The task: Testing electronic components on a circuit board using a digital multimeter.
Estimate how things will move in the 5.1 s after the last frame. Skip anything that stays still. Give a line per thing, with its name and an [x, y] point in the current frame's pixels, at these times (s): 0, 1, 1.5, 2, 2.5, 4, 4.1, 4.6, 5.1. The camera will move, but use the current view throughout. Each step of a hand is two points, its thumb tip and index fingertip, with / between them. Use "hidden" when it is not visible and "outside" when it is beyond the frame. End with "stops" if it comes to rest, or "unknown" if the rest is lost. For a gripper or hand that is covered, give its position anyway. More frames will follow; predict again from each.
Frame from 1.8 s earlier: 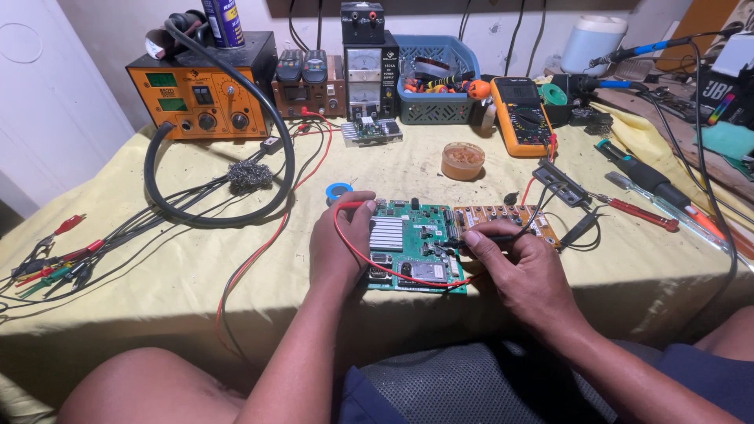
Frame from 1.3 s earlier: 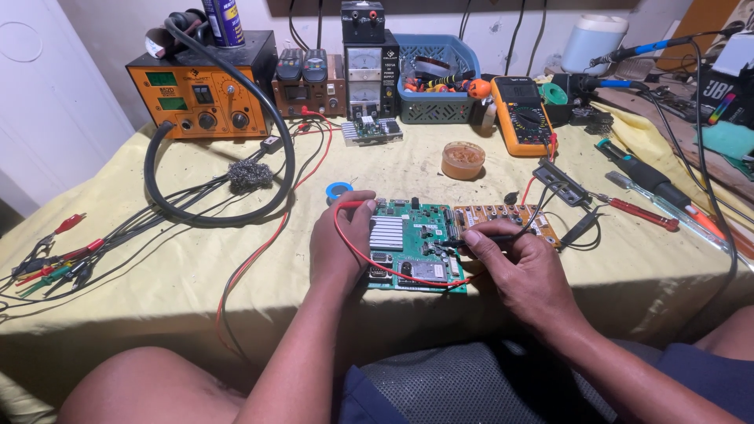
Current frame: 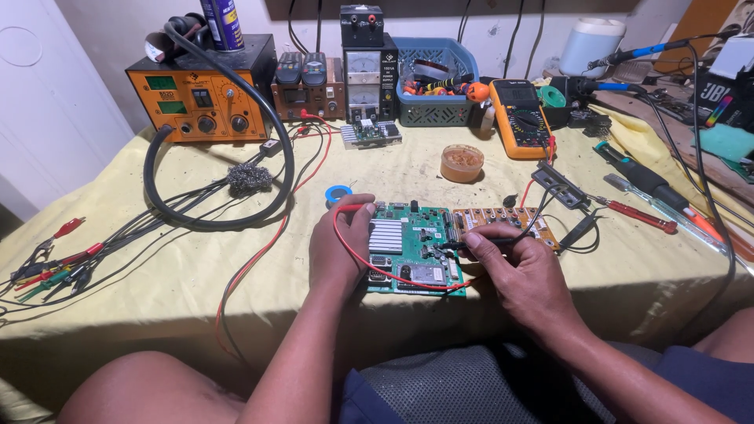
right hand: [470, 237]/[462, 236] [477, 236]/[465, 236] [486, 240]/[470, 242] [501, 237]/[474, 244] stops

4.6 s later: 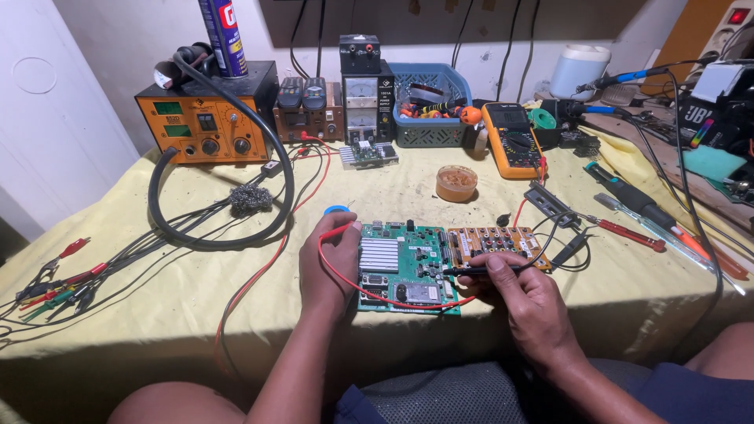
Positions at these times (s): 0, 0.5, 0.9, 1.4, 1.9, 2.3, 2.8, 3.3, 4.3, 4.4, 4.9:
black multimeter probe: [477, 271] [477, 270] [477, 271] [477, 272] [476, 272] [477, 272] [477, 272] [564, 225] [528, 259] stops
red test lead with alligator clip: [338, 230] [338, 230] [338, 229] [338, 230] [339, 230] [338, 230] [340, 232] [348, 262] [340, 300] stops
left hand: [355, 226]/[360, 224] [356, 227]/[360, 224] [355, 226]/[361, 224] [355, 227]/[361, 224] [355, 226]/[361, 225] [355, 226]/[361, 225] [356, 227]/[363, 224] [359, 247]/[357, 229] [357, 288]/[352, 266] stops
right hand: [493, 258]/[470, 263] [492, 260]/[469, 263] [491, 260]/[469, 263] [491, 260]/[468, 264] [491, 261]/[468, 265] [491, 261]/[468, 264] [490, 262]/[469, 264] [553, 220]/[538, 212] [517, 252]/[510, 234] stops

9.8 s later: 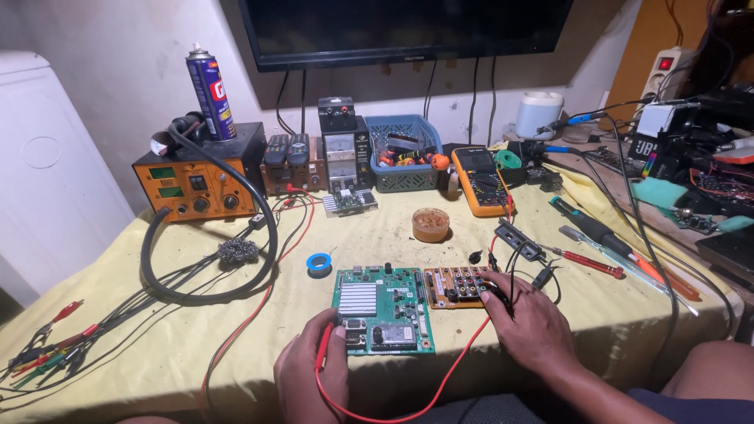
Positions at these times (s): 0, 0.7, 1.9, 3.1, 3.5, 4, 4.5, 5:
red test lead with alligator clip: [324, 342] [325, 343] [341, 331] [388, 330] stops
left hand: [336, 331]/[337, 316] [338, 332]/[337, 313] [353, 310]/[348, 283] [398, 312]/[399, 298] stops

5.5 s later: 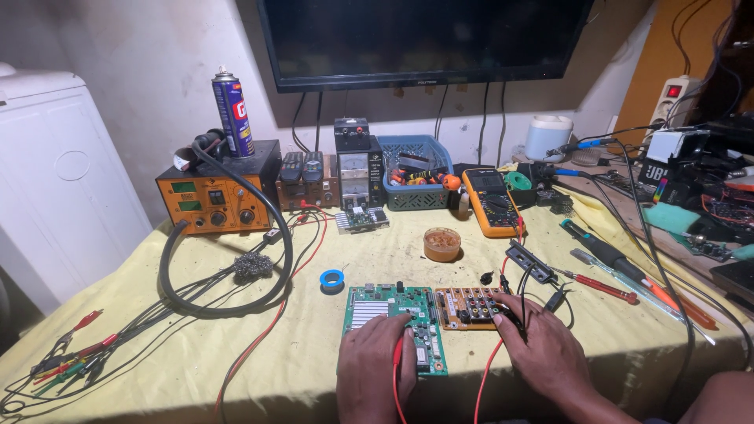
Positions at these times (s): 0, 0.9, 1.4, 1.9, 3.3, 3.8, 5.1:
black multimeter probe: [514, 318] [514, 318] [513, 319] [512, 319] [515, 319] [516, 321] [528, 275]
red test lead with alligator clip: [398, 350] [398, 350] [398, 352] [397, 351] [402, 351] [404, 335] [385, 264]
left hand: [408, 335]/[410, 318] [408, 335]/[410, 318] [408, 337]/[411, 319] [407, 338]/[411, 319] [409, 337]/[414, 318] [412, 316]/[410, 296] [405, 272]/[375, 257]
right hand: [501, 316]/[495, 296] [500, 315]/[495, 295] [502, 317]/[493, 297] [501, 317]/[493, 297] [503, 317]/[496, 295] [500, 321]/[498, 291] [534, 254]/[532, 278]

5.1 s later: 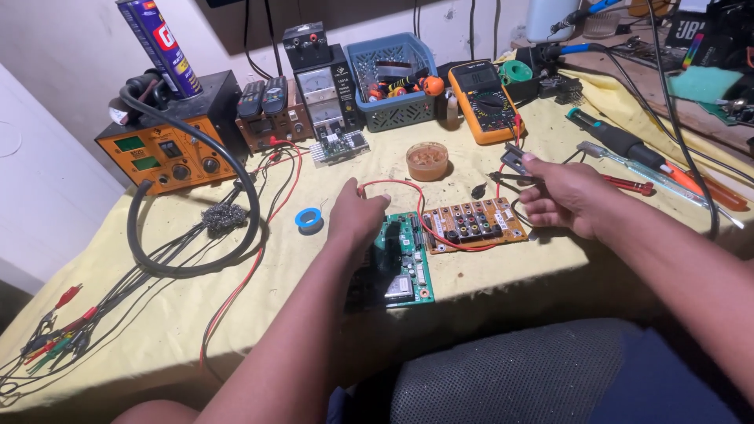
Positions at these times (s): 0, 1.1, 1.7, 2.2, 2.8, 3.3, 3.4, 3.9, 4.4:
black multimeter probe: [522, 179] [528, 211] stops
red test lead with alligator clip: [359, 191] [358, 210] stops
red precision screwdriver: [624, 185] [610, 185] [606, 189] stops
left hand: [383, 196]/[352, 184] [409, 251]/[398, 234] [376, 260]/[372, 256] [333, 241]/[343, 276] [337, 244]/[348, 265] [335, 241]/[344, 251] stops
right hand: [530, 153]/[529, 181] [618, 189]/[609, 183] [593, 200]/[578, 165] [512, 205]/[501, 204] [505, 202]/[492, 205] [486, 201]/[476, 204] [478, 202]/[468, 206] [463, 202]/[460, 212] [445, 207]/[439, 219]

